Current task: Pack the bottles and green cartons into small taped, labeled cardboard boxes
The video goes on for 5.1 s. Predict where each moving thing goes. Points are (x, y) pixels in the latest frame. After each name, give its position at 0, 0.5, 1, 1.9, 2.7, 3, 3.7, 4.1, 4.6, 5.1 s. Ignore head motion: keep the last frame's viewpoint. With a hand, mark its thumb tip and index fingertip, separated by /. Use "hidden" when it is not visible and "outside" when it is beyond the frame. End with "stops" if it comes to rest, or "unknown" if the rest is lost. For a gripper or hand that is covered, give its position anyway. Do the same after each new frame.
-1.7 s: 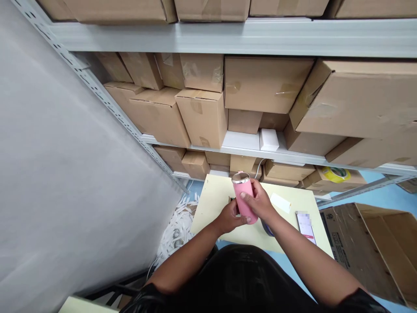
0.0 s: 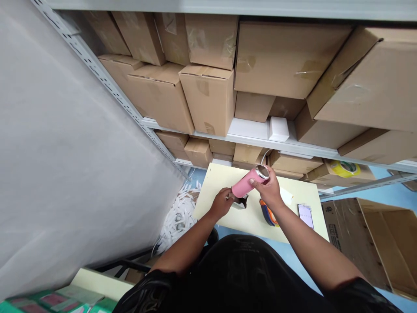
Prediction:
pink bottle: (248, 183) (246, 198) (242, 205) hidden hidden hidden hidden hidden hidden hidden
small green carton: (239, 202) (236, 202) (237, 206) (243, 207) (228, 190) (221, 173) (222, 169) stops
left hand: (235, 197)/(236, 192) (231, 205)/(232, 195) (232, 208)/(234, 199) (236, 217)/(242, 208) (227, 200)/(222, 186) (219, 182)/(217, 171) (212, 193)/(210, 187) (217, 214)/(214, 210) (209, 257)/(204, 251) outside
right hand: (251, 180)/(260, 167) (242, 203)/(246, 189) (243, 214)/(237, 196) (248, 218)/(248, 207) (230, 202)/(231, 186) (222, 185)/(225, 172) (231, 194)/(235, 182) (240, 207)/(237, 199) (231, 226)/(226, 219) unknown

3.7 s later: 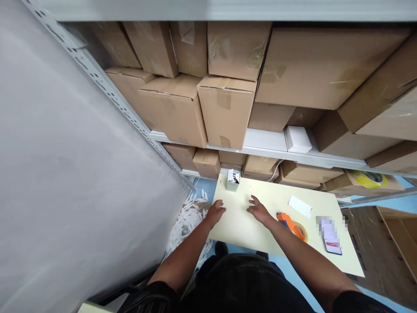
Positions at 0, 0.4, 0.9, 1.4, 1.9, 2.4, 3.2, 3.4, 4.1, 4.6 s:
left hand: (227, 208)/(224, 201) (235, 233)/(231, 228) (234, 289)/(226, 281) outside outside unknown
right hand: (248, 209)/(250, 195) (259, 225)/(255, 215) (252, 248)/(245, 239) unknown

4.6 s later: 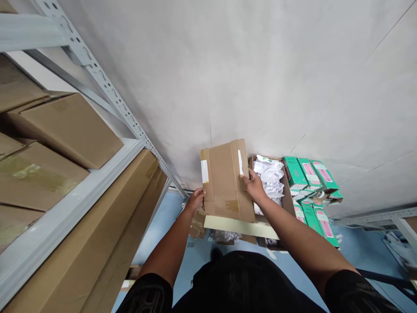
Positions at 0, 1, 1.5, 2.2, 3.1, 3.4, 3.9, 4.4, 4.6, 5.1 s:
small labeled cardboard box: (226, 181) (386, 221) outside outside outside outside outside outside outside outside
left hand: (207, 191)/(206, 189) (345, 214)/(333, 200) outside outside outside outside outside outside outside outside
right hand: (241, 175)/(240, 168) outside outside outside outside outside outside outside outside outside

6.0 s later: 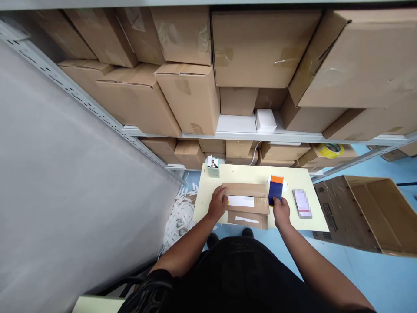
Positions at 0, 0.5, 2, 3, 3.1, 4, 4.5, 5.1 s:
small labeled cardboard box: (246, 203) (244, 200) (239, 207) (243, 212) (243, 212) (246, 209) (248, 205) (250, 204)
orange and blue tape dispenser: (276, 190) (276, 191) (242, 194) (235, 196) (235, 196) (242, 198) (285, 201) (290, 204)
left hand: (224, 196)/(227, 188) (229, 196)/(230, 191) (229, 187)/(228, 191) (226, 202)/(225, 194) (225, 202)/(223, 193) (233, 214)/(233, 187) stops
right hand: (274, 197)/(273, 200) (276, 195)/(277, 201) (243, 193)/(250, 197) (232, 194)/(242, 198) (232, 194)/(241, 197) (238, 195)/(248, 198) (283, 198)/(297, 204) (285, 199)/(294, 205)

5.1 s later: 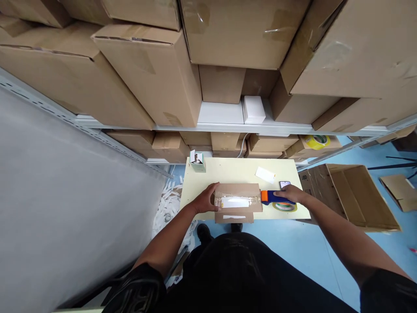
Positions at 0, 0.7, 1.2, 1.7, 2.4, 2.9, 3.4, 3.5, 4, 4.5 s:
right hand: (272, 194)/(281, 199) (272, 199)/(273, 204) (262, 196)/(262, 194) (254, 198)/(255, 195) (255, 206)/(254, 209) (251, 188)/(250, 190) (253, 205)/(256, 193) (252, 206)/(256, 195) (265, 205)/(259, 200) (261, 207)/(258, 204)

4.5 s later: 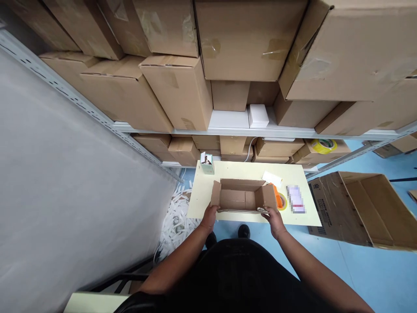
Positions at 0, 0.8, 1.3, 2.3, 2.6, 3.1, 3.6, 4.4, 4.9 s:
small labeled cardboard box: (242, 197) (233, 202) (201, 256) outside outside outside outside outside (202, 268)
white paper piece: hidden hidden hidden hidden hidden hidden hidden outside (191, 288)
right hand: (266, 207)/(264, 205) (255, 198)/(254, 197) (223, 234)/(224, 228) outside outside outside outside outside (232, 248)/(231, 244)

